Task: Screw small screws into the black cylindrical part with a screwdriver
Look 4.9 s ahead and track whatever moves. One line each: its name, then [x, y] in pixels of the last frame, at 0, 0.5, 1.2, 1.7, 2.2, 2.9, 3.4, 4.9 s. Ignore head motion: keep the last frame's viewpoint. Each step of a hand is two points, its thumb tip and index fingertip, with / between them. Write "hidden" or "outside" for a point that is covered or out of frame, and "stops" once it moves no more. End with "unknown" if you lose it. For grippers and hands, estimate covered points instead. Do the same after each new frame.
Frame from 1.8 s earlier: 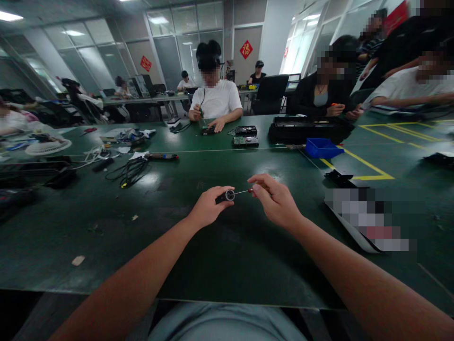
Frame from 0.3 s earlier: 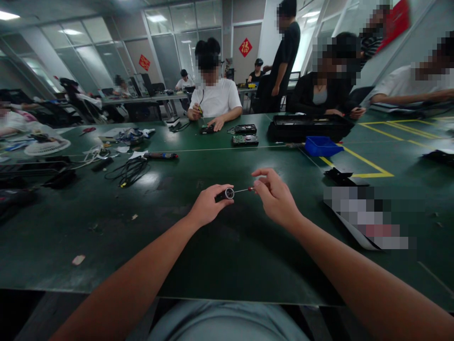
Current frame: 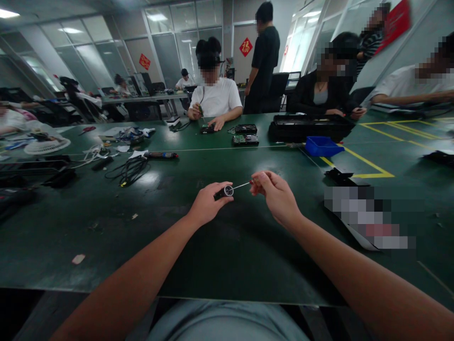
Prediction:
small screwdriver with red handle: [252, 183] [256, 182] [250, 188] [249, 188] [249, 189] [246, 191] [250, 189] [252, 187]
black cylindrical part with silver rim: [224, 192] [226, 194] [228, 198] [226, 198] [227, 199] [226, 198] [226, 197] [233, 204]
left hand: [231, 198]/[233, 184] [233, 200]/[235, 185] [233, 204]/[236, 190] [233, 204]/[236, 190] [233, 205]/[236, 191] [232, 204]/[236, 191] [231, 203]/[234, 190] [241, 205]/[237, 206]
right hand: [259, 172]/[253, 178] [266, 169]/[260, 176] [252, 183]/[250, 185] [252, 183]/[249, 185] [251, 184]/[248, 186] [249, 187]/[247, 187] [250, 185]/[249, 186] [253, 182]/[251, 183]

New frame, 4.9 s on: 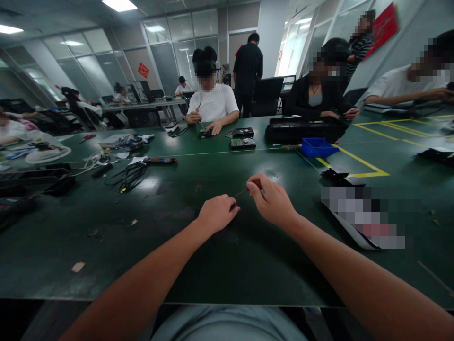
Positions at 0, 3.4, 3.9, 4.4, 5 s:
black cylindrical part with silver rim: hidden hidden hidden [61, 203] [214, 196]
right hand: [249, 184]/[248, 186] [243, 189]/[241, 191] stops

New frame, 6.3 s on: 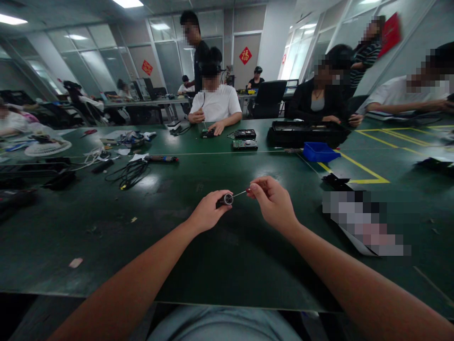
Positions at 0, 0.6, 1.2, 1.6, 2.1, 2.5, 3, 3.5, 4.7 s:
small screwdriver with red handle: [249, 190] [250, 190] [247, 194] [249, 195] [251, 191] [254, 186] [256, 184] stops
small round metal insert: [228, 199] [228, 197] [227, 199] [227, 199] [228, 197] [230, 202] [234, 207] [235, 207] [233, 204]
left hand: [230, 206]/[233, 195] [230, 204]/[233, 192] [228, 205]/[231, 194] [228, 205]/[232, 194] [229, 204]/[232, 194] [228, 204]/[231, 194] [228, 201]/[225, 192] [231, 209]/[235, 205] [237, 209]/[235, 205]
right hand: [251, 185]/[250, 186] [251, 182]/[254, 189] [249, 188]/[244, 189] [251, 188]/[245, 186] [257, 178]/[253, 186] [262, 176]/[257, 181] stops

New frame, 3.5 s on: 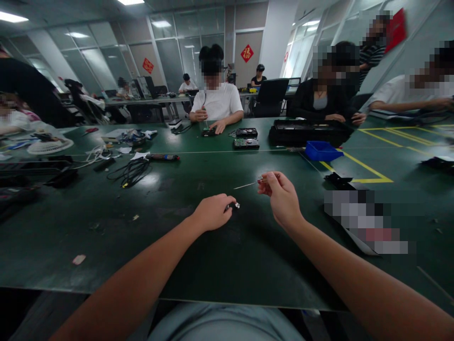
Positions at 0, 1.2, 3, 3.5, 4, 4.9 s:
black cylindrical part with silver rim: hidden hidden hidden hidden [57, 196] [230, 202]
right hand: [268, 173]/[262, 177] [266, 174]/[261, 178] [258, 177]/[255, 183] [259, 177]/[255, 183] [257, 178]/[254, 184] [267, 172]/[263, 176]

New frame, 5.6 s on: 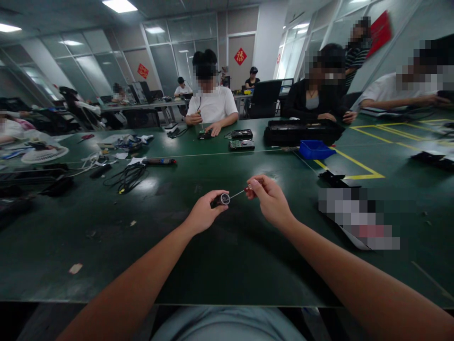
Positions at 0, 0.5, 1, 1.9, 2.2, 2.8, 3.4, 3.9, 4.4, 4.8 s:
right hand: [251, 180]/[248, 185] [246, 185]/[249, 192] [247, 190]/[243, 192] [249, 182]/[246, 186] [254, 176]/[251, 183] [252, 183]/[248, 186] [249, 186]/[246, 188] [246, 185]/[249, 191] [246, 192]/[242, 193] [248, 189]/[241, 190]

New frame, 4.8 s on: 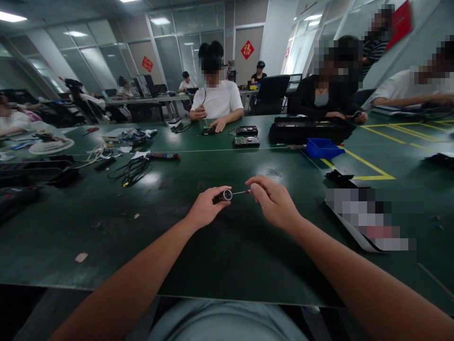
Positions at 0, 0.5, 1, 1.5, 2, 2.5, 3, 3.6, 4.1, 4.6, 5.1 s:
right hand: [253, 186]/[245, 187] [257, 176]/[252, 181] [260, 173]/[257, 179] [250, 183]/[252, 185] [255, 183]/[250, 180] [254, 184]/[253, 176] [263, 172]/[260, 179] [260, 179]/[256, 181] [252, 185]/[250, 186] stops

